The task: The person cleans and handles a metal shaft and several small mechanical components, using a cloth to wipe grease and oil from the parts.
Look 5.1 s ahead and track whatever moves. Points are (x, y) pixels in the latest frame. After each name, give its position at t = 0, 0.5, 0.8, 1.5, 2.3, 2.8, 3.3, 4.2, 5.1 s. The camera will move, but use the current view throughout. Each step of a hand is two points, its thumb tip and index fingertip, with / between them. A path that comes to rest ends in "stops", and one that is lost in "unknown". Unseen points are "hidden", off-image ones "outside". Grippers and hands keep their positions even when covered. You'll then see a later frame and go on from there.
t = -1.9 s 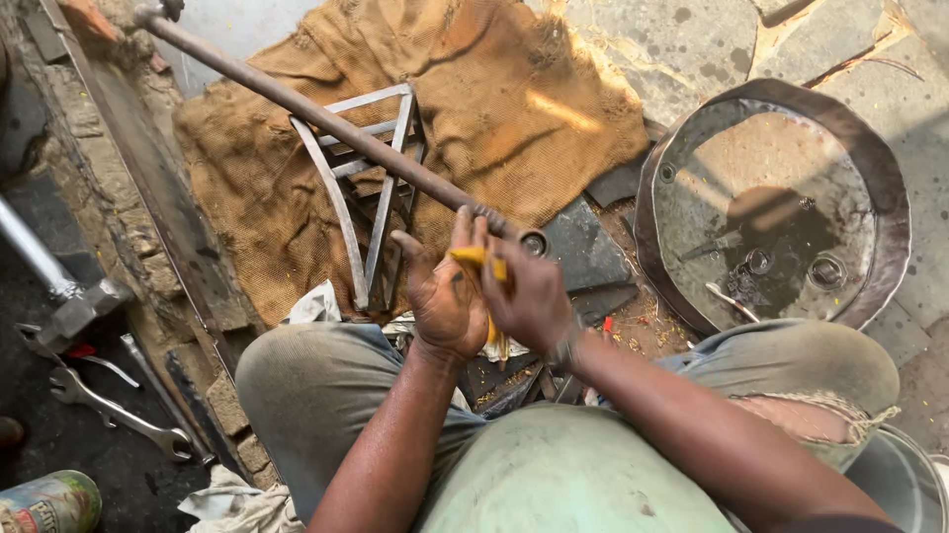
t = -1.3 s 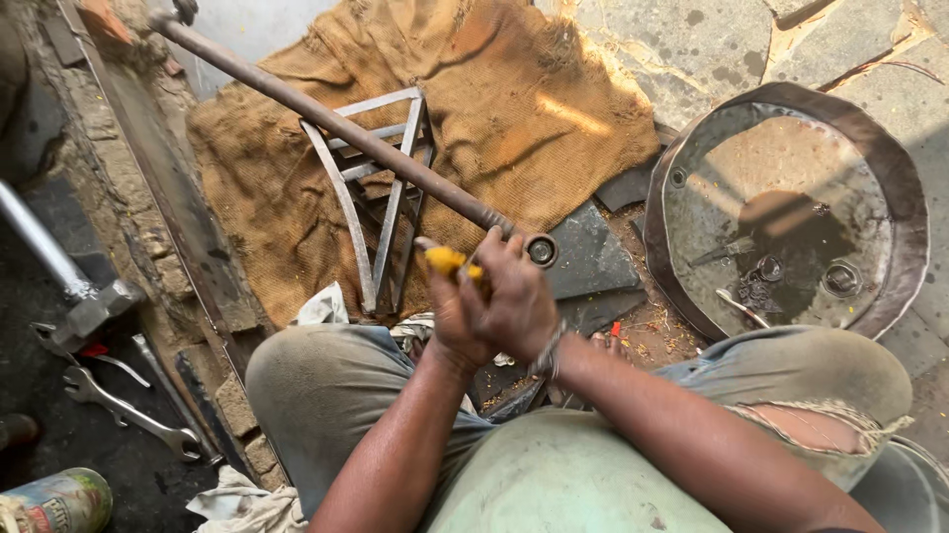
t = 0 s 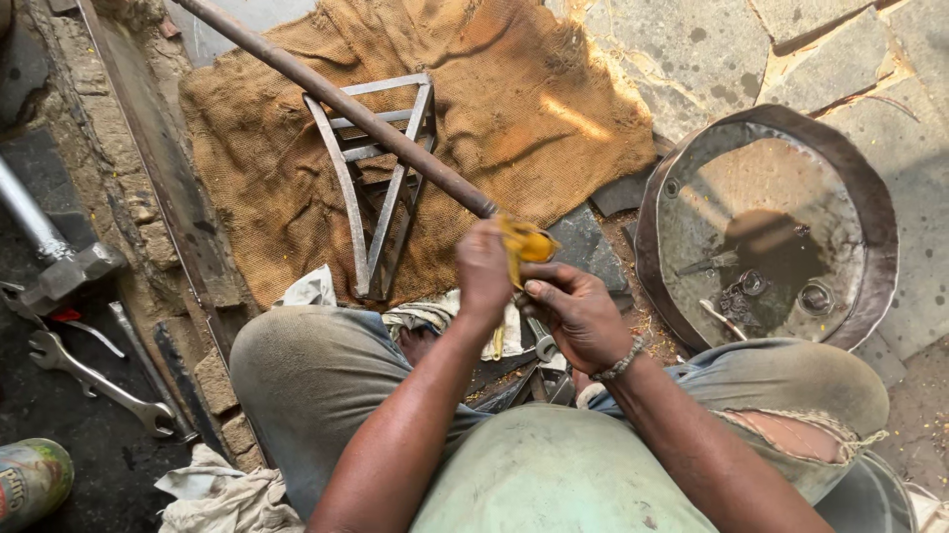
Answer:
yellow cloth rag: (522, 249) (557, 262) (537, 249) (533, 236) (587, 281) (593, 277) (627, 279) (578, 256) (576, 279)
small metal coil spring: (523, 301) (592, 263) (546, 267) hidden hidden hidden (575, 266) hidden (549, 257)
left hand: (491, 218)/(509, 224) (534, 261)/(540, 232) (529, 242)/(546, 244) (568, 287)/(559, 231) (569, 290)/(570, 276) (586, 303)/(572, 281) (566, 278)/(564, 259) (553, 273)/(563, 248) (535, 255)/(539, 246)
right hand: (538, 282)/(525, 264) (586, 277)/(572, 260) (561, 294)/(553, 287) (578, 256)/(548, 252) (594, 256)/(572, 249) (614, 248)/(572, 233) (644, 238)/(618, 235) (565, 253)/(571, 249) (567, 268)/(574, 259)

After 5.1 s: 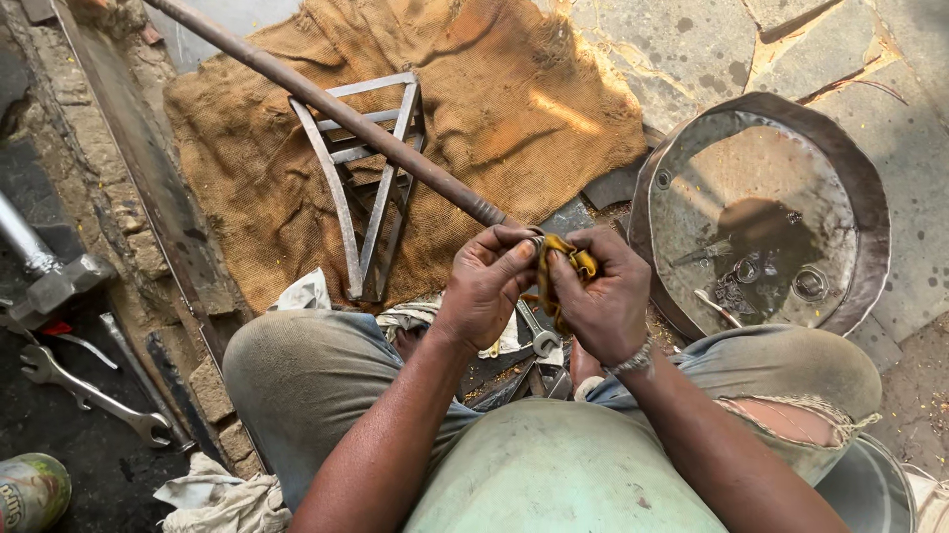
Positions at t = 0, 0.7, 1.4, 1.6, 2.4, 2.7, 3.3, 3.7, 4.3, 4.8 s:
yellow cloth rag: (564, 266) (574, 278) (536, 279) (536, 279) (551, 292) (537, 293) (565, 276) (538, 263) (528, 274) (560, 258)
small metal coil spring: (535, 246) (528, 250) (519, 254) (519, 258) (523, 246) (540, 260) (531, 258) (525, 257) hidden hidden
left hand: (521, 244)/(525, 235) (546, 288)/(566, 246) (513, 248)/(521, 226) (514, 254)/(524, 234) (510, 256)/(517, 222) (534, 265)/(539, 242) (545, 285)/(530, 234) (536, 276)/(512, 219) (526, 270)/(520, 214) (535, 269)/(529, 235)
right hand: (554, 255)/(560, 246) (557, 245)/(554, 243) (567, 274)/(563, 249) (575, 252)/(560, 246) (573, 263)/(571, 255) (556, 248)/(558, 241) (537, 276)/(537, 265) (548, 258)/(543, 251) (538, 277)/(530, 267) (602, 242)/(599, 235)

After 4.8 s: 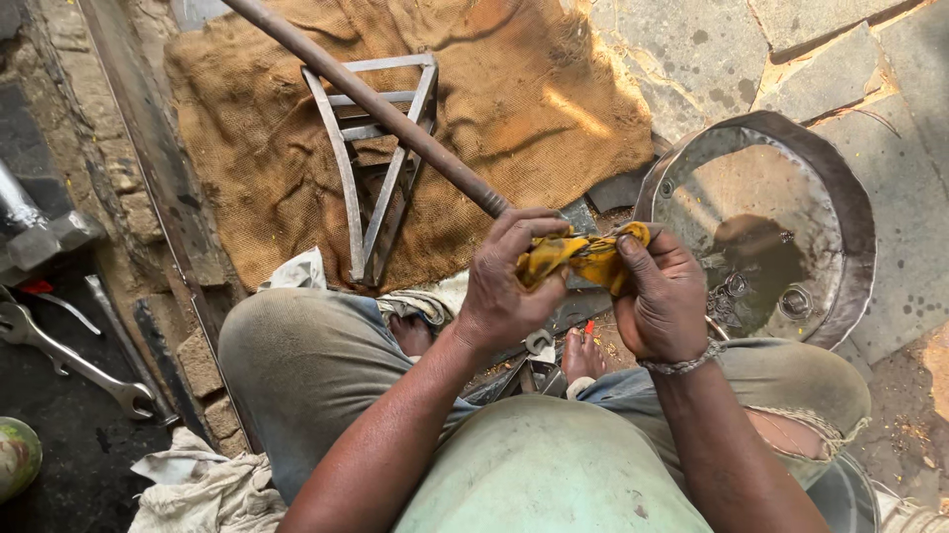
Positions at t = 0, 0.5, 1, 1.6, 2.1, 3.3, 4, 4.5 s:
yellow cloth rag: (584, 258) (572, 255) (604, 250) (555, 261) (597, 239) (574, 276) (590, 255) (567, 244)
small metal coil spring: hidden (573, 253) (564, 246) (552, 235) (555, 234) (521, 212) (575, 254) hidden
left hand: (559, 267)/(558, 231) (562, 264)/(557, 245) (572, 264)/(562, 252) (557, 248)/(552, 225) (554, 246)/(549, 228) (500, 216)/(530, 203) (577, 278)/(583, 238) (569, 281)/(556, 266)
right hand: (627, 245)/(625, 237) (593, 263)/(590, 252) (629, 226)/(629, 228) (584, 243)/(581, 228) (617, 197)/(622, 182) (600, 297)/(589, 282) (600, 258)/(604, 242) (559, 288)/(554, 280)

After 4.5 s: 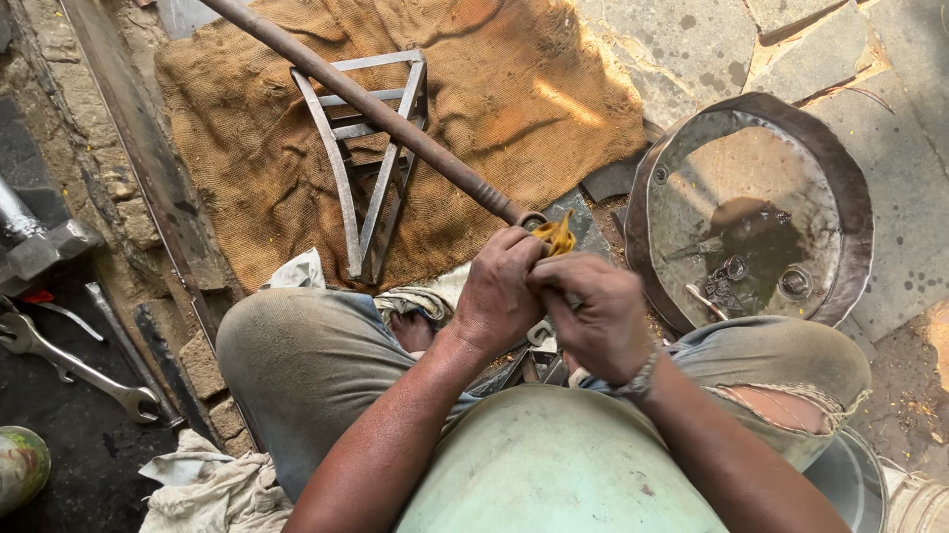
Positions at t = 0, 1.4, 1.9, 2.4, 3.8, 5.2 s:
yellow cloth rag: (555, 237) (540, 240) (564, 259) (586, 244) (568, 249) (567, 304)
small metal coil spring: hidden hidden (554, 264) (541, 248) (548, 241) (574, 269)
left hand: (558, 274)/(545, 259) (551, 268)/(535, 254) (562, 274)/(553, 255) (547, 261)/(548, 224) (549, 249)/(549, 242) (565, 272)/(575, 265)
right hand: (548, 280)/(543, 272) (554, 278)/(547, 271) (573, 259)/(574, 249) (649, 233)/(655, 224) (566, 296)/(559, 297) (596, 244)/(587, 236)

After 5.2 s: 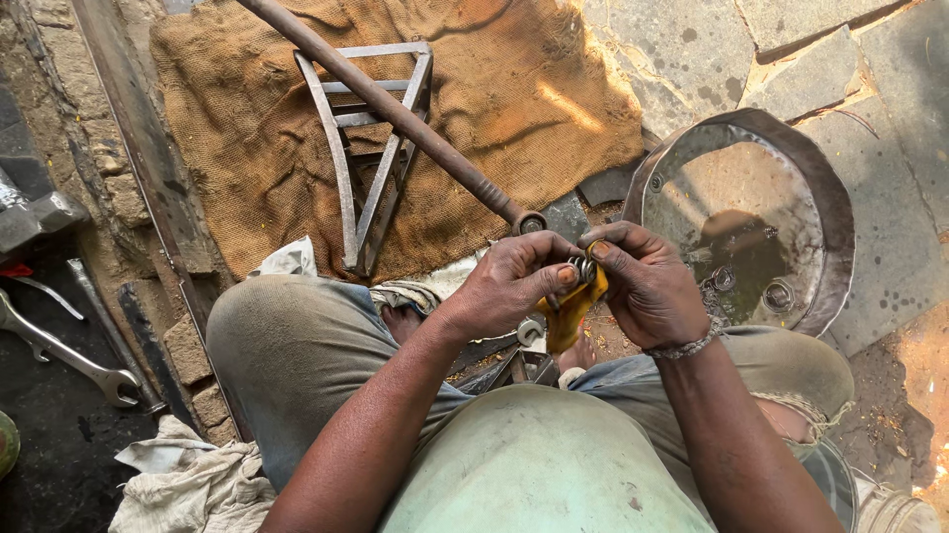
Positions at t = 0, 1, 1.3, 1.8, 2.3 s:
yellow cloth rag: (572, 305) (578, 246) (571, 263) (550, 305) (586, 250)
small metal coil spring: (581, 271) (569, 244) (565, 244) (563, 254) (561, 264)
left hand: (573, 273)/(582, 267) (552, 241)/(563, 251) (554, 244)/(556, 247) (570, 280)/(570, 262) (574, 281)/(559, 261)
right hand: (604, 247)/(596, 238) (606, 240)/(604, 231) (582, 259)/(585, 250) (576, 253)/(576, 244) (627, 235)/(628, 226)

